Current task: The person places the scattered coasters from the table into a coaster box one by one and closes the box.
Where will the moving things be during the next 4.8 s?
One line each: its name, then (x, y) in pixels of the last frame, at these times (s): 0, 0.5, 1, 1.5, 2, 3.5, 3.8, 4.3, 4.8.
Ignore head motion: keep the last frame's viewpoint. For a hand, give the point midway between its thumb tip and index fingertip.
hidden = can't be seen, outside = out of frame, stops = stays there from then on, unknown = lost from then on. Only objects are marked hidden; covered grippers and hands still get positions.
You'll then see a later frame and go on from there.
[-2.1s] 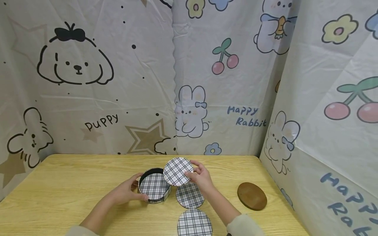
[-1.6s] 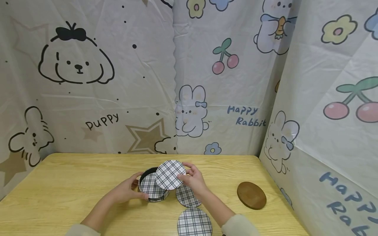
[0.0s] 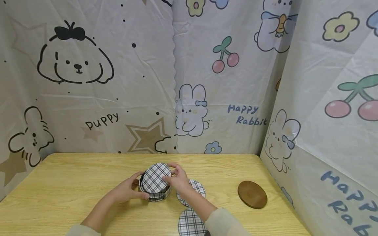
white plaid coaster: (157, 178) (155, 180) (155, 181) (155, 181) (155, 183) stops
right hand: (165, 168) (162, 170) (163, 171) (164, 171) (165, 175) (190, 173) (197, 177) (197, 182) (196, 183)

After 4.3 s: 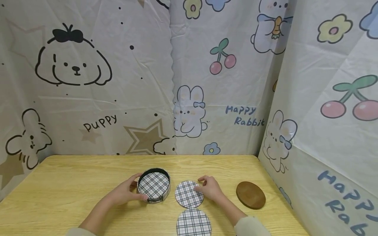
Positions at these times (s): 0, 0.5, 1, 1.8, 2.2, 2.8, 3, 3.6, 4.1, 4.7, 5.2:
white plaid coaster: (189, 194) (189, 194) (190, 191) (190, 183) (186, 182) (178, 179) (176, 178) (170, 178) (164, 179) (156, 181) (154, 182)
right hand: (196, 183) (194, 184) (195, 180) (196, 171) (193, 170) (185, 166) (183, 166) (177, 166) (171, 166) (164, 169) (161, 169)

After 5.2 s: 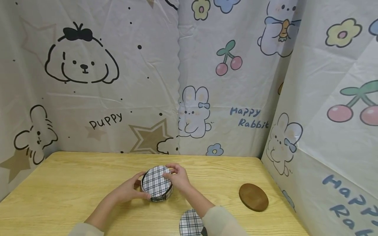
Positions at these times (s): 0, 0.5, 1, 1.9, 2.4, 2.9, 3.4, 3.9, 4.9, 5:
right hand: (165, 169) (165, 169) (166, 169) (167, 172) (167, 176) (166, 178) (172, 178) (183, 185) (195, 206) (196, 207)

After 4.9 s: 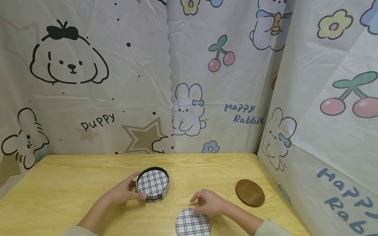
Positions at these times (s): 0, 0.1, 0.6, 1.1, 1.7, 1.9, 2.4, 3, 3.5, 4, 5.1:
white plaid coaster: (193, 224) (193, 224) (193, 224) (194, 224) (194, 222) (195, 221) (196, 220) (196, 211) (191, 199) (186, 188) (175, 184)
right hand: (191, 205) (191, 206) (191, 213) (191, 214) (194, 212) (195, 210) (195, 206) (197, 194) (195, 183) (192, 176) (182, 172)

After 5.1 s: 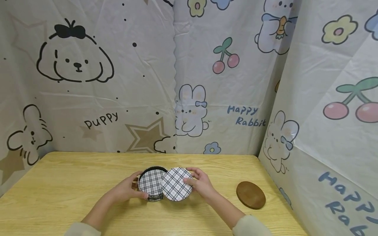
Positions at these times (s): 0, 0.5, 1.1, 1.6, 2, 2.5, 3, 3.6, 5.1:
white plaid coaster: (177, 184) (172, 181) (164, 179) (158, 179) (155, 179) stops
right hand: (184, 172) (180, 169) (172, 168) (167, 167) (163, 168) (162, 169) (163, 170) (161, 173) (206, 174)

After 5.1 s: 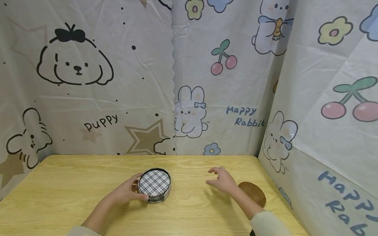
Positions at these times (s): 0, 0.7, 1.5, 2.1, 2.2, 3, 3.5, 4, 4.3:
round brown wooden lid: (253, 194) (253, 194) (251, 195) (250, 194) (250, 194) (236, 187) (222, 184) (210, 181) (201, 180)
right hand: (206, 175) (230, 182) (238, 191) (238, 190) (238, 189) (225, 183) (212, 179) (201, 178) (192, 177)

